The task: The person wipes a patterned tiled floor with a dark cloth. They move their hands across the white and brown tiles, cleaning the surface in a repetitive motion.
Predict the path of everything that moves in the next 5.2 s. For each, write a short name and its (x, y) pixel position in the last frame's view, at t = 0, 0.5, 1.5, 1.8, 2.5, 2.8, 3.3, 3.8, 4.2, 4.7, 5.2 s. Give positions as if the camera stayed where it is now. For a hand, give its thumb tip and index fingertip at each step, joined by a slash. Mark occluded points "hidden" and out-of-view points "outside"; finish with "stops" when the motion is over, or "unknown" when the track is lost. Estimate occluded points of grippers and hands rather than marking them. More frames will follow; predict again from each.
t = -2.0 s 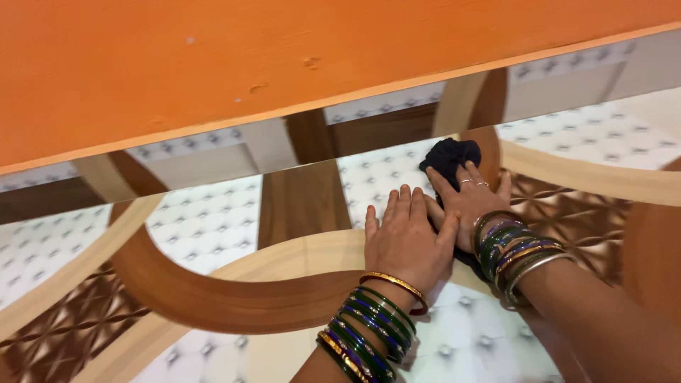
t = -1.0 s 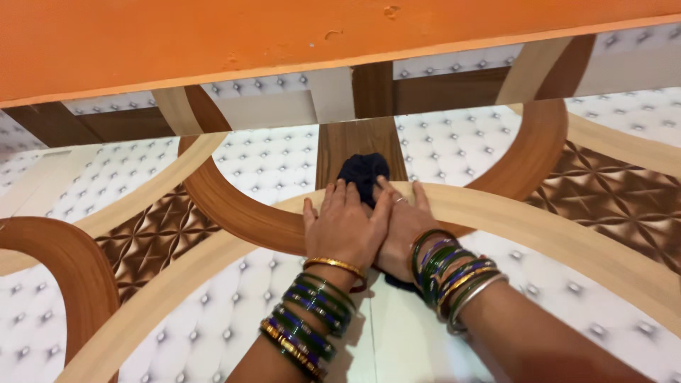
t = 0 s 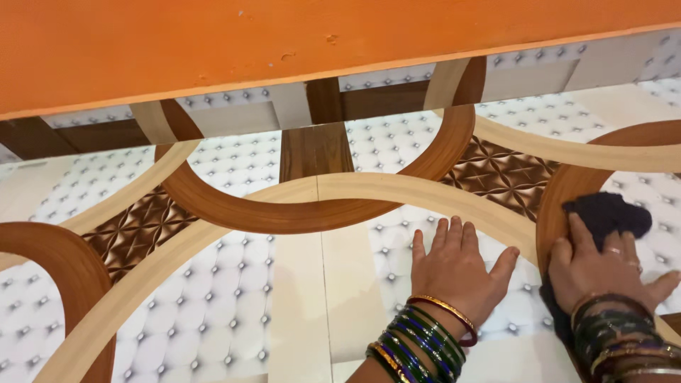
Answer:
dark navy cloth: (604, 218) (513, 214) (547, 242) (678, 288) (445, 254) (450, 271) (636, 317) (456, 250) (337, 221) (450, 184) (545, 186)
left hand: (515, 252)/(462, 221) (472, 250)/(434, 221) (507, 293)/(463, 246) (538, 317)/(496, 267) (460, 282)/(425, 245) (481, 303)/(442, 264) (531, 331)/(485, 276) (442, 291)/(403, 250) (381, 252)/(344, 219) (387, 258)/(350, 227) (412, 241)/(380, 212)
right hand: (565, 245)/(588, 221) (467, 244)/(488, 215) (529, 289)/(527, 248) (637, 321)/(654, 284) (393, 347)/(412, 278) (416, 358)/(429, 292) (582, 370)/(607, 324) (409, 320)/(428, 259) (337, 314)/(334, 244) (433, 226)/(438, 201) (507, 205)/(535, 181)

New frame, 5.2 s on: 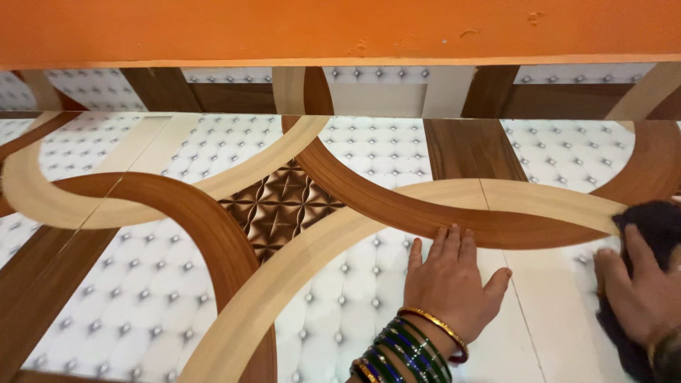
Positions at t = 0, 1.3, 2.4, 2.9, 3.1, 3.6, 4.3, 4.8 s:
dark navy cloth: (655, 229) (465, 145) outside (507, 212) (456, 215) (475, 243) (602, 310) (584, 319)
left hand: (507, 273)/(462, 231) (476, 209)/(440, 177) (521, 246)/(483, 205) (509, 262)/(470, 216) (485, 265)/(444, 221) (509, 322)/(462, 259) (565, 343)/(506, 284) (623, 353)/(562, 283)
right hand: (602, 243)/(639, 221) (464, 200)/(454, 178) (643, 237)/(666, 219) (464, 284)/(487, 224) (423, 304)/(434, 239) (460, 335)/(459, 277) (536, 382)/(550, 323) outside/(545, 353)

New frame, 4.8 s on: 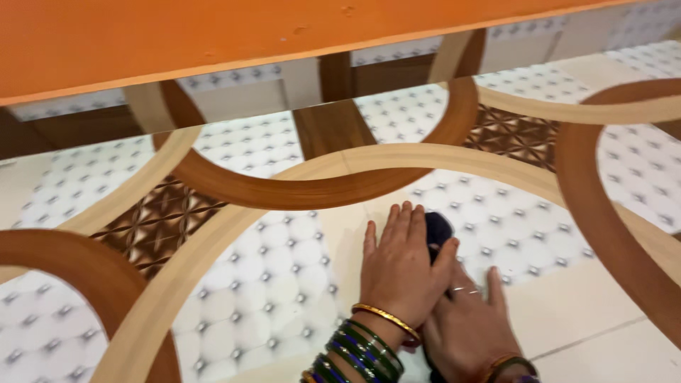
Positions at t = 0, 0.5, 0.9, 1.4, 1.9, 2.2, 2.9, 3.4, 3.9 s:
dark navy cloth: (436, 230) (632, 243) outside outside (572, 293) (635, 319) outside outside (529, 263)
left hand: (453, 243)/(414, 206) (588, 308)/(537, 255) outside/(634, 295) outside/(643, 322) (615, 370)/(554, 306) outside/(624, 336) outside outside/(605, 345) (524, 318)/(471, 268)
right hand: (423, 307)/(418, 265) (615, 308)/(605, 274) outside outside outside/(543, 317) outside/(611, 344) outside outside/(636, 357) (470, 343)/(496, 266)

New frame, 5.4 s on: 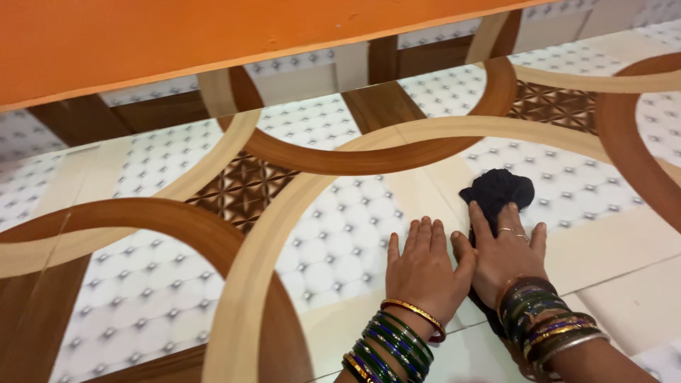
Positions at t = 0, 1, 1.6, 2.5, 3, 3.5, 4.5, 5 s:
dark navy cloth: (498, 193) (407, 200) (445, 191) (481, 198) (436, 181) (346, 182) (415, 157) (450, 150)
left hand: (468, 249)/(433, 223) (401, 248)/(363, 221) (433, 240)/(394, 211) (423, 225)/(385, 198) (386, 234)/(354, 208) (338, 226)/(309, 203) (367, 197)/(337, 175) (389, 198)/(362, 174)
right hand: (458, 239)/(478, 204) (404, 250)/(398, 213) (428, 227)/(433, 198) (458, 233)/(471, 203) (401, 219)/(422, 187) (330, 247)/(332, 193) (409, 192)/(409, 165) (420, 181)/(439, 157)

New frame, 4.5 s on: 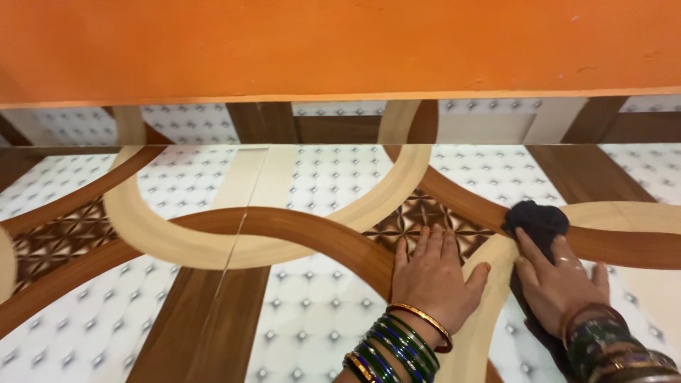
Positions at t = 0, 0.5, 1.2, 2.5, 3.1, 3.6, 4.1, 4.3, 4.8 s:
dark navy cloth: (536, 223) (580, 223) (375, 191) (612, 178) (517, 146) (464, 147) (436, 153) (387, 153) (307, 195)
left hand: (486, 267)/(445, 229) (509, 272)/(472, 232) (413, 223)/(382, 196) (520, 227)/(484, 195) (471, 205)/(440, 180) (433, 200)/(398, 174) (413, 206)/(376, 180) (401, 205)/(365, 182) (347, 224)/(311, 201)
right hand: (522, 263)/(523, 230) (532, 250)/(559, 225) (374, 264)/(369, 214) (583, 196)/(597, 178) (461, 164)/(490, 147) (407, 168)/(437, 146) (385, 180)/(408, 153) (363, 197)/(368, 162) (322, 269)/(304, 225)

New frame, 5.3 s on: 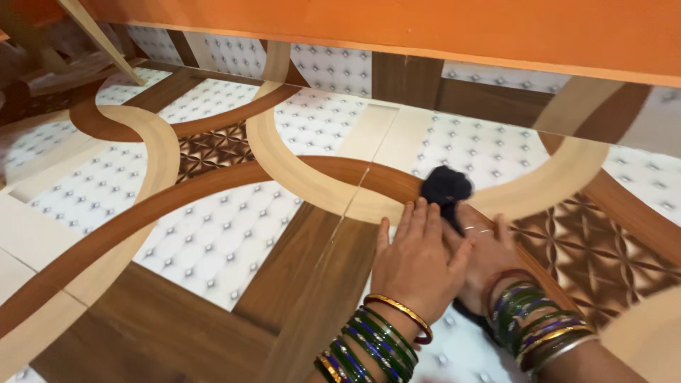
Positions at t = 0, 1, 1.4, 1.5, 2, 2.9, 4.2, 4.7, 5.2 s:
dark navy cloth: (446, 188) (432, 219) (516, 250) (564, 260) (672, 298) (401, 235) (505, 155) (380, 175) (420, 159)
left hand: (467, 239)/(428, 201) (462, 265)/(418, 224) (518, 308)/(470, 252) (537, 319)/(487, 261) (533, 319)/(485, 265) (469, 270)/(426, 235) (479, 236)/(436, 201) (397, 219)/(356, 195) (396, 229)/(359, 199)
right hand: (428, 254)/(414, 203) (400, 313)/(408, 252) (497, 329)/(493, 276) (538, 322)/(536, 270) (604, 346)/(605, 325) (415, 317)/(413, 262) (465, 194)/(478, 164) (371, 247)/(365, 193) (413, 199)/(408, 173)

